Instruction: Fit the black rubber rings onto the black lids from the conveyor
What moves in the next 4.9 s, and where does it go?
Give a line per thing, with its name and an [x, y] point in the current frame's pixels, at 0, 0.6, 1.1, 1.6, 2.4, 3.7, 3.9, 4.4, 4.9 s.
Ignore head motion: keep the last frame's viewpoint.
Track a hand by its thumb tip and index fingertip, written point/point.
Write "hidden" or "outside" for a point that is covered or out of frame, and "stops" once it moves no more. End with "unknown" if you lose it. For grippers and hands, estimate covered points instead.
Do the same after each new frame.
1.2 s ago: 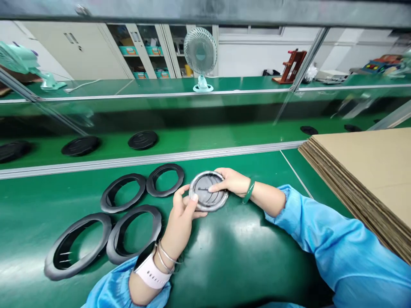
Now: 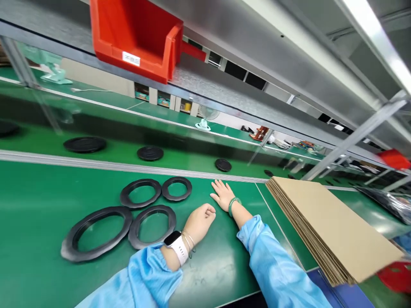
left hand: [213, 215]/[214, 215] [212, 204]/[209, 198] [211, 202]/[209, 207] [214, 206]/[211, 215] [215, 208]/[213, 217] [209, 206]/[211, 210] [209, 208]/[212, 217] [210, 209]/[210, 211] [205, 204]/[210, 210]
right hand: [210, 195]/[211, 183] [216, 207]/[215, 200] [199, 205]/[198, 203] [208, 198]/[202, 204] [208, 202]/[201, 205] [208, 205]/[201, 204] [207, 207]/[201, 205] unknown

